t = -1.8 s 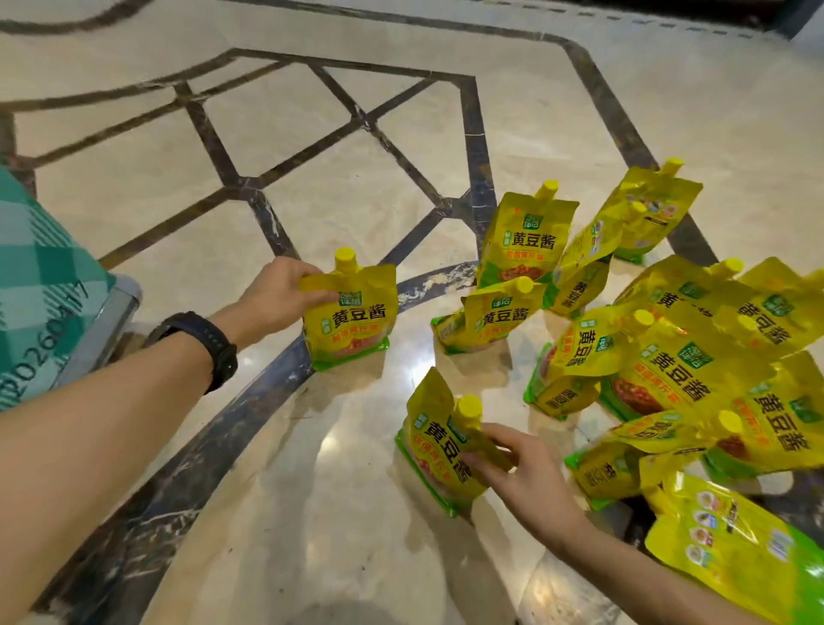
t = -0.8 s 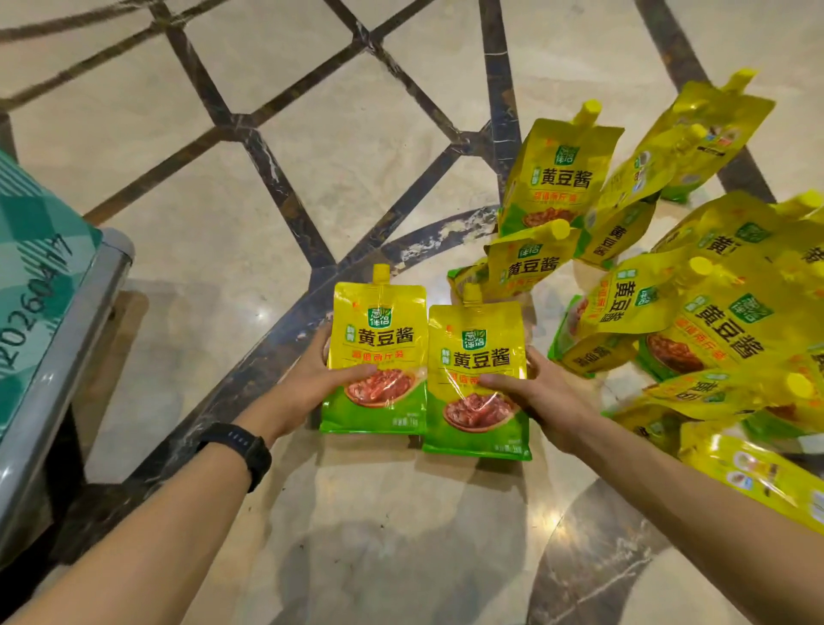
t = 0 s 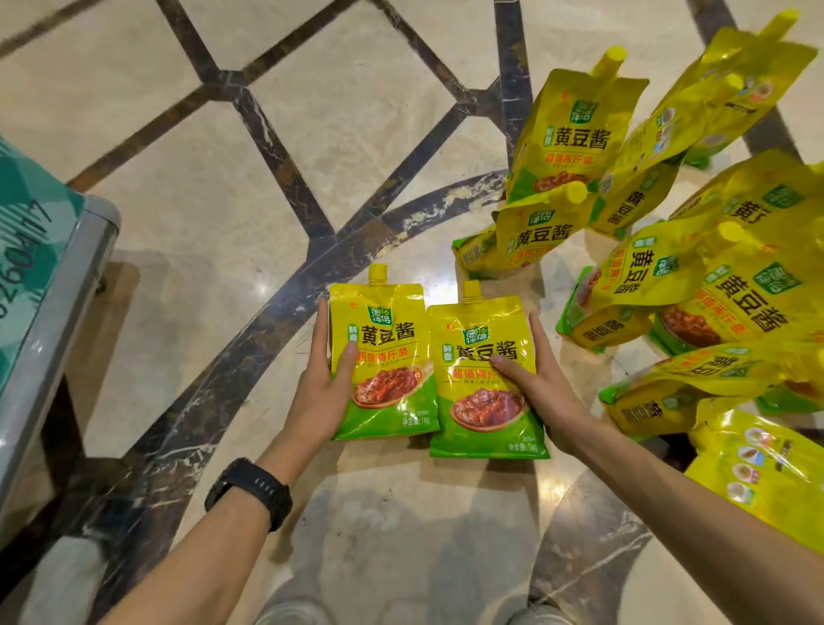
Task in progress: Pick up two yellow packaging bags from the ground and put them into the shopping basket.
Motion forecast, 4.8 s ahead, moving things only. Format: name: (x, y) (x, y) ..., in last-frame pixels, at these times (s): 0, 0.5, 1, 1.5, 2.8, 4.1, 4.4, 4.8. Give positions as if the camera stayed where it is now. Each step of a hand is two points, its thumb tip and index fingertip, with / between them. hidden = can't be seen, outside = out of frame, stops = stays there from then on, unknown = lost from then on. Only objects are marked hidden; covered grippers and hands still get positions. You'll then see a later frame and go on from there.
left hand: (358, 340)/(329, 292) (355, 348)/(360, 307) (391, 377)/(371, 323) unknown
right hand: (491, 358)/(519, 309) (494, 391)/(491, 343) (492, 403)/(493, 329) unknown

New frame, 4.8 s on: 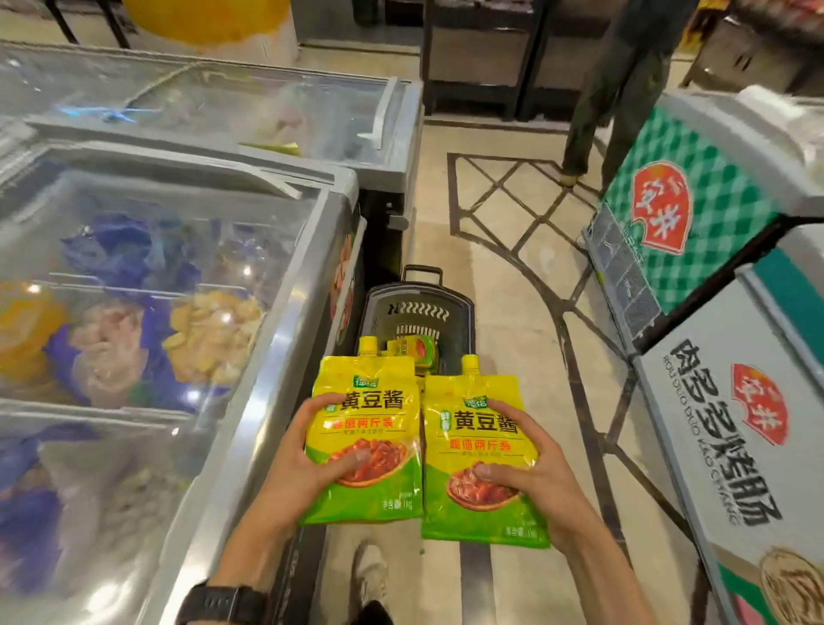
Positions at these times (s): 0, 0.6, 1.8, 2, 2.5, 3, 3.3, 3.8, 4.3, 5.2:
yellow soybean paste pouch: (366, 439) (390, 337) (394, 386) (393, 392) (390, 405) (389, 407) (389, 407) (389, 407) hidden hidden
yellow soybean paste pouch: (480, 459) (449, 340) (426, 384) (427, 394) (426, 406) (424, 407) (424, 407) (424, 407) hidden hidden
left hand: (372, 461)/(350, 407) (397, 343)/(384, 321) (401, 379)/(404, 360) (402, 383)/(397, 371) (400, 399)/(395, 384) (407, 378)/(400, 369) (433, 311)/(421, 302) (457, 265)/(451, 242) (724, 383)/(736, 348) unknown
right hand: (479, 479)/(487, 409) (447, 351)/(450, 322) (413, 375)/(414, 359) (420, 381)/(423, 375) (415, 400)/(420, 388) (419, 377)/(425, 355) (445, 320)/(447, 299) (475, 280)/(491, 260) (799, 478)/outside unknown

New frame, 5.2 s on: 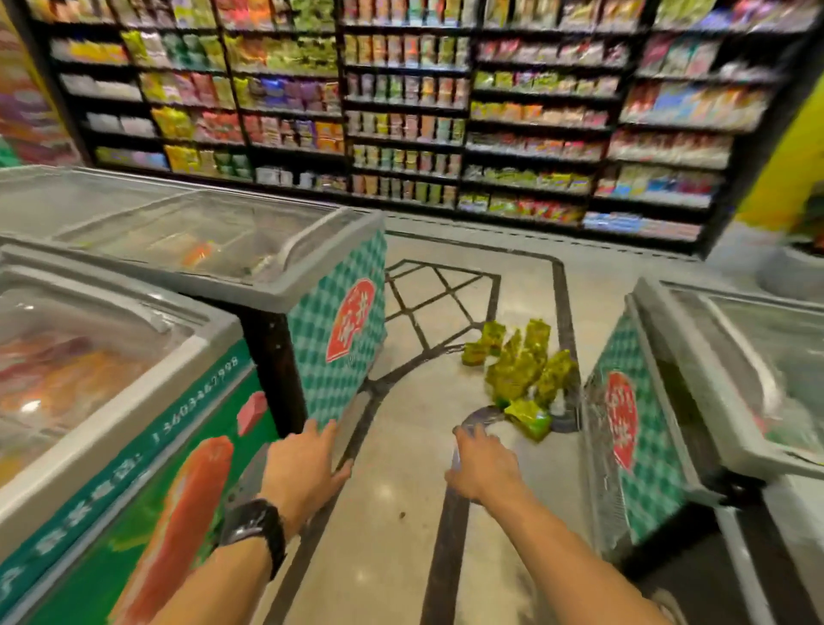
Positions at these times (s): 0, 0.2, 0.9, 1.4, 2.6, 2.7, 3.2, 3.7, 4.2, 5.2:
yellow soybean paste pouch: (474, 353) (474, 353) (474, 353) (474, 353) (475, 350) (473, 349) (457, 351) (456, 353) (459, 361) (447, 369)
yellow soybean paste pouch: hidden hidden (498, 365) (498, 365) (496, 362) (497, 362) (496, 361) (484, 366) (487, 371) (473, 370)
left hand: (356, 458)/(339, 419) (375, 380)/(363, 350) (439, 274)/(433, 263) (455, 249)/(451, 244) (473, 340)/(475, 342) (470, 340)/(472, 342) (453, 339)/(453, 339) (455, 344)/(456, 343) (455, 357)/(459, 353) (447, 362)/(443, 358)
right hand: (447, 469)/(456, 430) (448, 415)/(463, 387) (491, 303)/(504, 298) (489, 273)/(500, 273) (500, 357)/(504, 359) (500, 357)/(507, 358) (499, 358)/(504, 358) (488, 360)/(487, 357) (485, 368)/(495, 369) (471, 366)/(474, 367)

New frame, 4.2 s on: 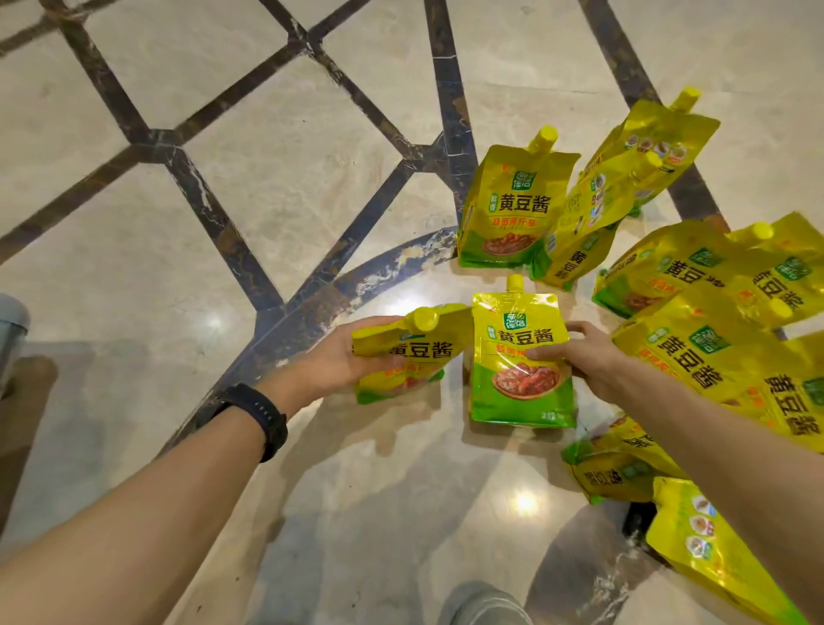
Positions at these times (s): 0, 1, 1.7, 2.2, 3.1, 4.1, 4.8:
yellow soybean paste pouch: (409, 352) (369, 380) (370, 384) (368, 374) hidden hidden hidden
yellow soybean paste pouch: (521, 360) (471, 375) (471, 387) (477, 380) hidden hidden hidden
left hand: (397, 364)/(406, 328) (364, 372)/(342, 344) (378, 394)/(360, 351) (375, 383)/(355, 342) unknown
right hand: (521, 360)/(540, 337) (468, 369)/(469, 355) (464, 386)/(461, 366) (472, 385)/(467, 360) unknown

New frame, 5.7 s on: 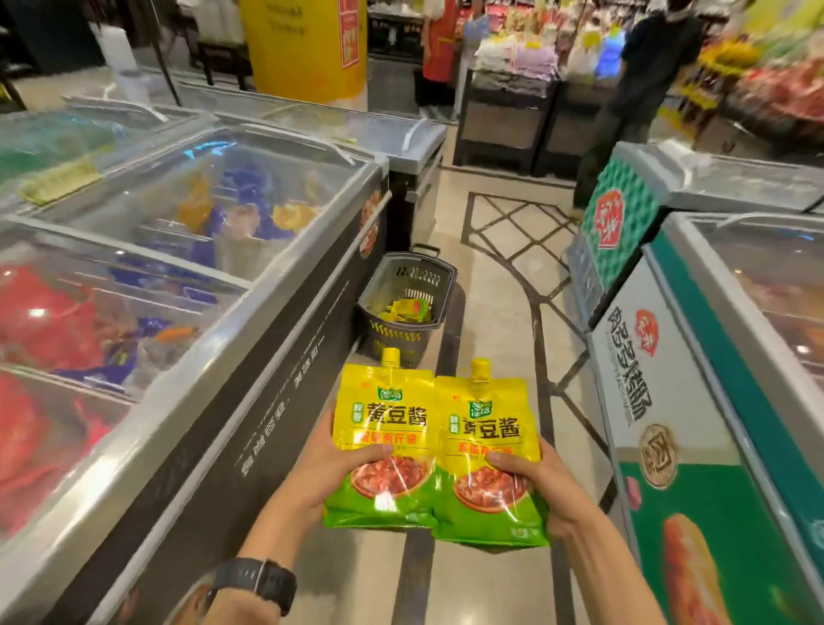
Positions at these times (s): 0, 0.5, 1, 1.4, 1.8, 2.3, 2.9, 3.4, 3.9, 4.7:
yellow soybean paste pouch: (384, 447) (412, 279) (391, 228) (388, 248) (394, 299) (394, 317) (394, 311) (391, 318) (391, 321) (403, 252)
yellow soybean paste pouch: (488, 461) (473, 294) (434, 224) (422, 246) (422, 284) (408, 298) (408, 294) (408, 295) (407, 298) (415, 239)
left hand: (396, 461)/(377, 409) (420, 281)/(405, 272) (395, 225)/(387, 227) (395, 240)/(386, 245) (397, 298)/(389, 293) (399, 310)/(391, 307) (394, 315)/(397, 296) (398, 314)/(395, 311) (397, 318)/(394, 313) (410, 246)/(405, 240)
right hand: (489, 478)/(487, 433) (469, 290)/(474, 295) (432, 223)/(442, 233) (419, 246)/(429, 256) (420, 287)/(427, 281) (408, 297)/(403, 292) (408, 300)/(400, 289) (405, 303)/(402, 299) (399, 301)/(396, 297) (431, 254)/(439, 247)

